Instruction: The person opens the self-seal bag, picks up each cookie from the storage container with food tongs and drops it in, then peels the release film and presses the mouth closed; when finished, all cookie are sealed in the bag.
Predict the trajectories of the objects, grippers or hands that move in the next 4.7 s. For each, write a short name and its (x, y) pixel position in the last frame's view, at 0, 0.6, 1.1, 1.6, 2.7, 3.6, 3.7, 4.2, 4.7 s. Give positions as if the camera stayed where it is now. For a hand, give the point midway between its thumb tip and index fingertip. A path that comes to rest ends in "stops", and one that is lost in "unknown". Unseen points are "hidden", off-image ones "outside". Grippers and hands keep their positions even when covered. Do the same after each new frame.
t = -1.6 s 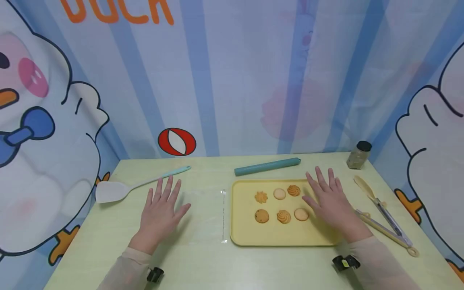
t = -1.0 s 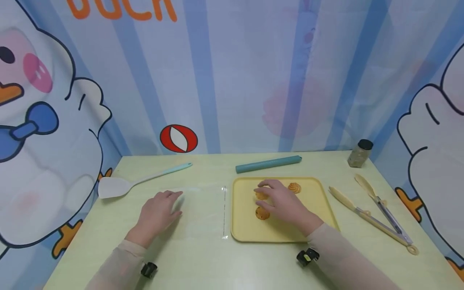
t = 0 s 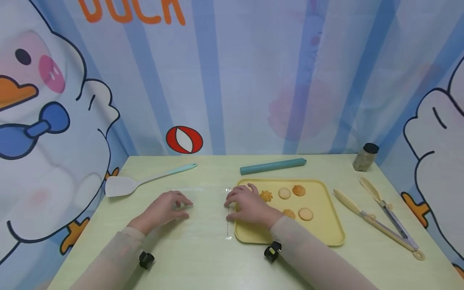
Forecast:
left hand: (194, 205) (198, 207) (196, 206) (196, 206) (194, 200) (190, 196) (190, 197) stops
right hand: (226, 206) (224, 206) (225, 206) (225, 207) (224, 207) (224, 207) (225, 205) (263, 193) (309, 195)

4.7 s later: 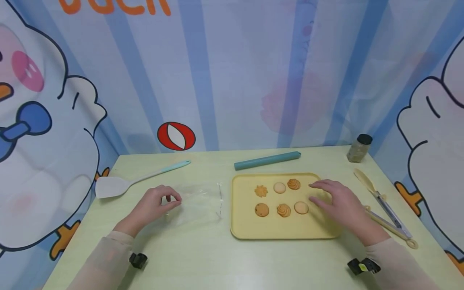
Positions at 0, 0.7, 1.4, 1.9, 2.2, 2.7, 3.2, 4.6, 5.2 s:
yellow-tipped food tongs: (377, 209) (377, 209) (374, 207) (374, 206) (372, 201) (357, 194) (323, 195) (294, 210) (275, 201)
round chocolate chip cookie: (262, 210) (262, 210) (262, 210) (262, 210) (262, 210) (262, 210) (262, 210) (261, 210) (242, 200)
right hand: (304, 189) (362, 190) (365, 199) (364, 200) (363, 197) (345, 192) (319, 192) (294, 206) (276, 196)

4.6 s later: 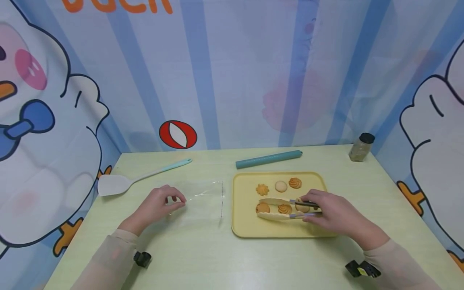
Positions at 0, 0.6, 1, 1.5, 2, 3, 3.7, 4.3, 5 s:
yellow-tipped food tongs: (295, 209) (276, 200) (255, 196) (231, 199) (219, 200) (245, 198) (298, 197) (317, 207) (315, 207)
round chocolate chip cookie: (262, 209) (243, 199) (224, 198) (202, 203) (190, 205) stops
right hand: (295, 205) (278, 195) (258, 192) (235, 195) (223, 195) (248, 195) (299, 195) (317, 204) (315, 205)

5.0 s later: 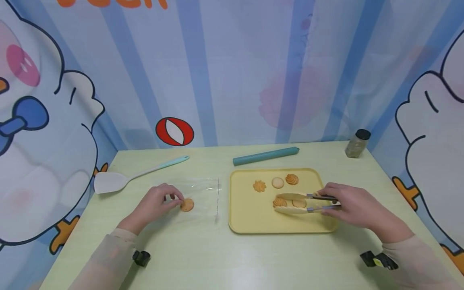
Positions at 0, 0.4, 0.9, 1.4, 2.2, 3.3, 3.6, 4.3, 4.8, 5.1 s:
yellow-tipped food tongs: (312, 203) (297, 198) (268, 195) (244, 194) (219, 196) (213, 196) (236, 194) (289, 193) (319, 202) (330, 205)
golden swirl cookie: (280, 203) (264, 197) (236, 194) (214, 197) (190, 201) (182, 205) stops
right hand: (311, 200) (297, 196) (270, 191) (247, 190) (223, 192) (220, 191) (241, 191) (291, 190) (318, 201) (329, 204)

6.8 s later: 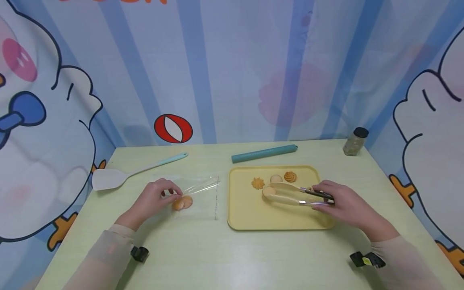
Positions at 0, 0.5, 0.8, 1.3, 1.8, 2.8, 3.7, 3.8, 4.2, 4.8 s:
yellow-tipped food tongs: (304, 197) (270, 193) (253, 192) (229, 193) (221, 193) (221, 193) (262, 186) (268, 186) (282, 184) (285, 184)
pale round cookie: (269, 192) (236, 192) (220, 193) (200, 197) (190, 198) stops
right hand: (304, 195) (273, 190) (257, 189) (235, 189) (226, 188) (226, 189) (265, 184) (270, 183) (284, 181) (286, 181)

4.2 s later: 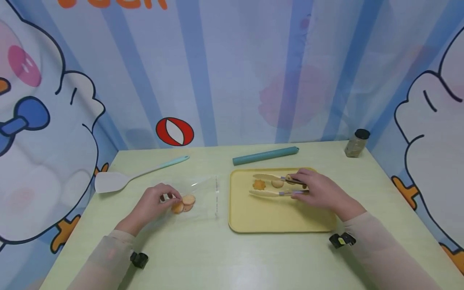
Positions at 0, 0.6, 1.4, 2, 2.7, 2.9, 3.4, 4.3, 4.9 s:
yellow-tipped food tongs: (283, 186) (286, 186) (280, 188) (252, 194) (228, 198) (226, 199) (220, 198) (224, 201) (261, 194)
flower-shaped cookie: (259, 184) (259, 184) (252, 187) (224, 195) (200, 204) (199, 204) (192, 204) (186, 208) (186, 208)
right hand: (285, 183) (288, 183) (282, 185) (256, 190) (233, 194) (232, 194) (226, 193) (230, 196) (264, 191)

